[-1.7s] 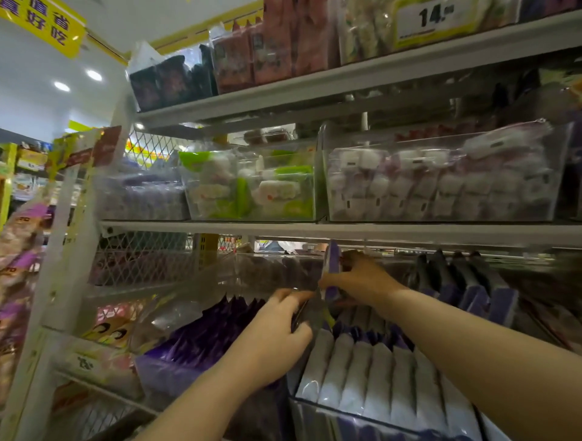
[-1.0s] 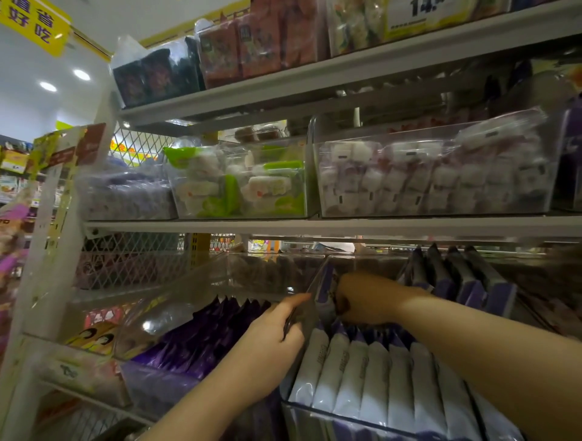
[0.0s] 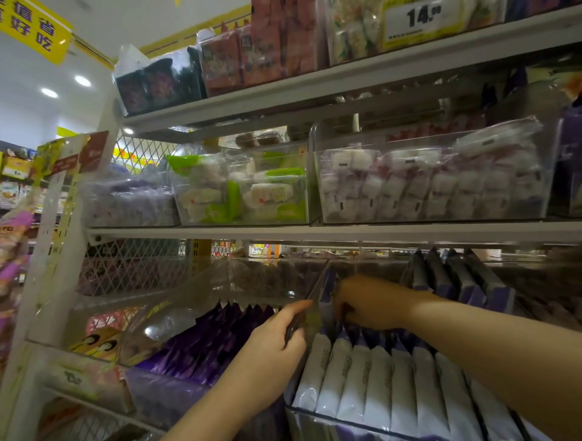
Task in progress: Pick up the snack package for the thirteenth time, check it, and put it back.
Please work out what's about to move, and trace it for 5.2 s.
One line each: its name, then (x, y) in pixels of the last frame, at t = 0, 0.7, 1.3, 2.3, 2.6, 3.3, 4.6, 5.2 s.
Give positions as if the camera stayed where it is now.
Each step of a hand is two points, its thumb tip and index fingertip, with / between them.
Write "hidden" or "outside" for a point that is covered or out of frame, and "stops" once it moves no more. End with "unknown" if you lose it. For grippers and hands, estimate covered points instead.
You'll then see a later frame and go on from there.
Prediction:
purple and white seaweed roll packet: hidden (344, 296) (372, 290) outside outside outside outside outside
left hand: (301, 325)/(315, 296) (315, 337)/(316, 297) (324, 309)/(344, 309) outside outside outside outside outside
right hand: (343, 310)/(336, 318) (344, 270)/(339, 266) (416, 256)/(405, 267) outside outside outside outside outside

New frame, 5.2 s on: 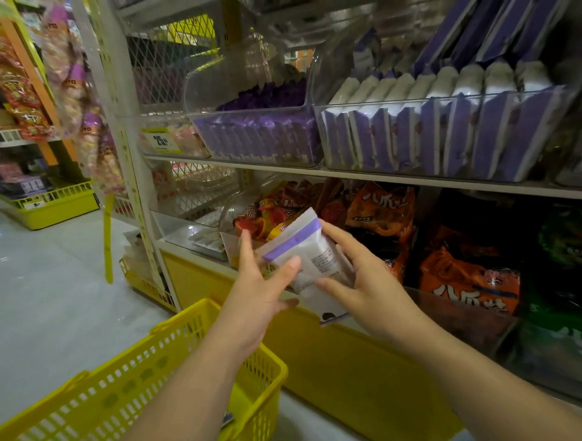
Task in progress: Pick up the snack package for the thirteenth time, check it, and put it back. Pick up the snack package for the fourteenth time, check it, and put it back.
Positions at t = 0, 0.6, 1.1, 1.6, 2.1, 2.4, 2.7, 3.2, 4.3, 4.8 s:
purple and white seaweed roll packet: (311, 265) (294, 259) (306, 267) (305, 258) (286, 262) (284, 259) (286, 254) (287, 192) outside (377, 16)
left hand: (302, 260)/(251, 220) (271, 261)/(271, 236) (273, 256)/(279, 248) (272, 257)/(277, 241) (293, 270)/(267, 225) (277, 277)/(268, 232) (261, 254)/(263, 229) (258, 203)/(243, 186) (347, 25)/outside (369, 37)/(373, 13)
right hand: (313, 277)/(312, 214) (330, 266)/(334, 241) (349, 236)/(347, 245) (359, 226)/(339, 236) (311, 264)/(303, 261) (311, 268)/(304, 267) (322, 264)/(309, 263) (313, 224)/(329, 177) (366, 57)/(360, 49) (388, 59)/(376, 51)

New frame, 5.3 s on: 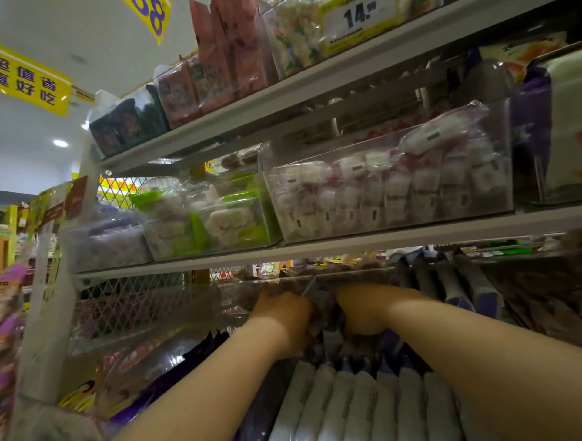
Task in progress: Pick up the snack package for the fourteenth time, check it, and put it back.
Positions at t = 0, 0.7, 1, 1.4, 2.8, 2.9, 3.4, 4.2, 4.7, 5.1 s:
purple and white seaweed roll packet: (318, 307) (324, 331) (329, 333) stops
purple and white seaweed roll packet: hidden hidden hidden (342, 322) outside outside outside outside outside outside
left hand: (310, 330)/(313, 321) (318, 334)/(329, 330) (312, 332)/(330, 326) (311, 331)/(331, 324) outside outside outside outside outside outside
right hand: (343, 321)/(331, 310) (339, 343)/(327, 346) (341, 345)/(333, 355) (340, 289)/(334, 294) outside outside outside outside outside outside

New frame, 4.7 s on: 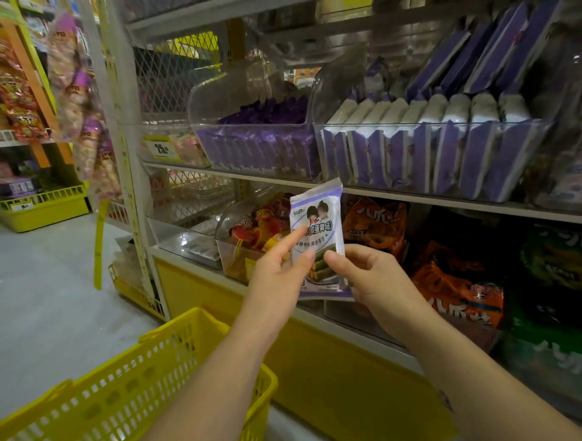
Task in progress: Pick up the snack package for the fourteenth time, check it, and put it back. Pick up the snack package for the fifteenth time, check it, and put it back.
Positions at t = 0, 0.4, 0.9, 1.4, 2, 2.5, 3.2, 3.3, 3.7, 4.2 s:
purple and white seaweed roll packet: (319, 241) (319, 238) (296, 238) (297, 236) (303, 243) (315, 251) (314, 237) (309, 222) (303, 62) (338, 46)
left hand: (312, 249)/(311, 219) (310, 257)/(320, 231) (298, 238)/(295, 219) (284, 244)/(250, 215) (284, 247)/(265, 225) (319, 282)/(292, 221) (308, 254)/(300, 212) (303, 252)/(291, 191) (305, 74)/(279, 39) (349, 41)/(337, 24)
right hand: (328, 253)/(315, 250) (324, 261)/(319, 226) (314, 274)/(324, 222) (311, 269)/(319, 225) (344, 238)/(314, 244) (321, 261)/(309, 243) (333, 249)/(309, 237) (328, 229)/(304, 214) (309, 119)/(331, 53) (367, 79)/(366, 75)

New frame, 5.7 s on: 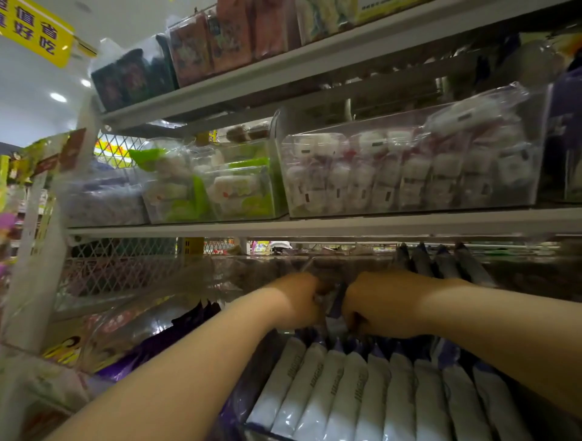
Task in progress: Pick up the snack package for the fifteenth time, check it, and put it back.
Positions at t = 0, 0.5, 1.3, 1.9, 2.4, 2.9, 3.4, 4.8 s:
purple and white seaweed roll packet: (333, 305) (336, 321) stops
purple and white seaweed roll packet: hidden hidden (350, 308) outside outside outside outside outside
left hand: (320, 308)/(331, 301) (335, 310)/(334, 309) (321, 313)/(330, 320) outside/(301, 395) outside outside outside outside
right hand: (355, 321)/(352, 331) (342, 338)/(351, 324) (353, 259)/(366, 271) outside outside outside outside outside

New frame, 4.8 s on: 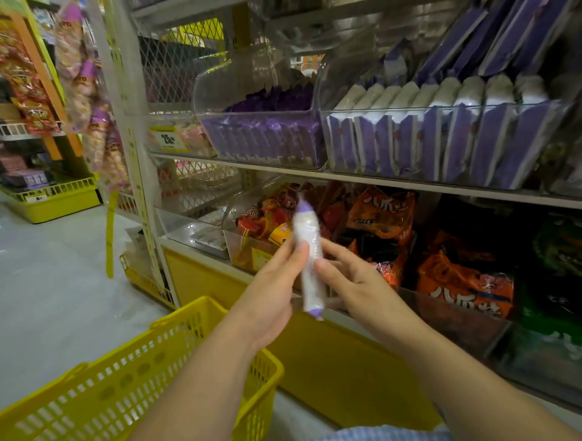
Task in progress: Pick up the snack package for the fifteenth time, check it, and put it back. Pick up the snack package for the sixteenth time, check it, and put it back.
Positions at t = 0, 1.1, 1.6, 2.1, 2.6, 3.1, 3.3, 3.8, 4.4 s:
purple and white seaweed roll packet: (309, 257) (289, 241) (312, 251) (314, 248) (313, 257) (333, 207) (326, 128) (360, 0) (396, 41)
left hand: (310, 247)/(317, 229) (268, 236)/(266, 219) (291, 246)/(293, 235) (326, 281)/(292, 219) (294, 256)/(306, 249) (322, 242)/(306, 191) (331, 154)/(288, 93) (359, 26)/outside (403, 35)/(413, 22)
right hand: (315, 264)/(305, 237) (333, 256)/(335, 261) (330, 255)/(305, 249) (319, 270)/(307, 242) (320, 278)/(303, 250) (350, 229)/(368, 177) (348, 162)/(392, 95) (408, 41)/(393, 37) (431, 52)/(414, 51)

